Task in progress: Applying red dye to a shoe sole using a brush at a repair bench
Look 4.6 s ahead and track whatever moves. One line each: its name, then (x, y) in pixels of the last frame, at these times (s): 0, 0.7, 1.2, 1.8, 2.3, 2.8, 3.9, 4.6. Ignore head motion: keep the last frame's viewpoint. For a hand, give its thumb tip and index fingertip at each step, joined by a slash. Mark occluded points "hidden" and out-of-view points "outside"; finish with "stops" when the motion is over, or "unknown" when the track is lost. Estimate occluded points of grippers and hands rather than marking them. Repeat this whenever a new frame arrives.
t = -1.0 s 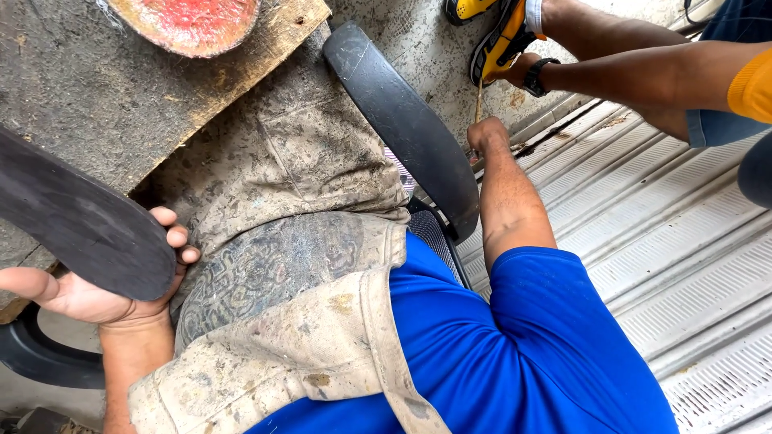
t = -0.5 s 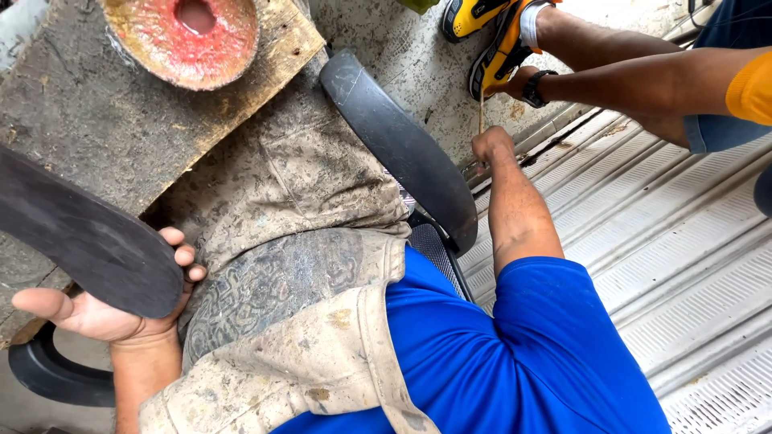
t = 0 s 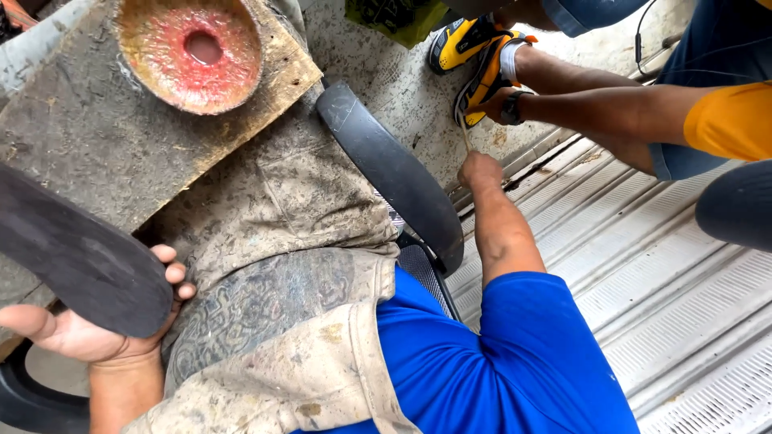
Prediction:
black shoe sole: (63, 247) (34, 297) (50, 298) (61, 300) (29, 338) (29, 348) (88, 284) (96, 276)
long wooden-handled brush: (466, 137) (365, 5) outside outside outside outside outside outside
left hand: (11, 321)/(143, 243) outside/(115, 286) outside/(111, 288) outside/(113, 284) outside/(112, 326) outside/(105, 332) (44, 319)/(144, 280) (53, 312)/(151, 277)
right hand: (470, 173)/(469, 158) (446, 165)/(445, 117) (193, 70)/(155, 58) outside outside (151, 16)/(220, 27) (18, 197)/(0, 188) outside

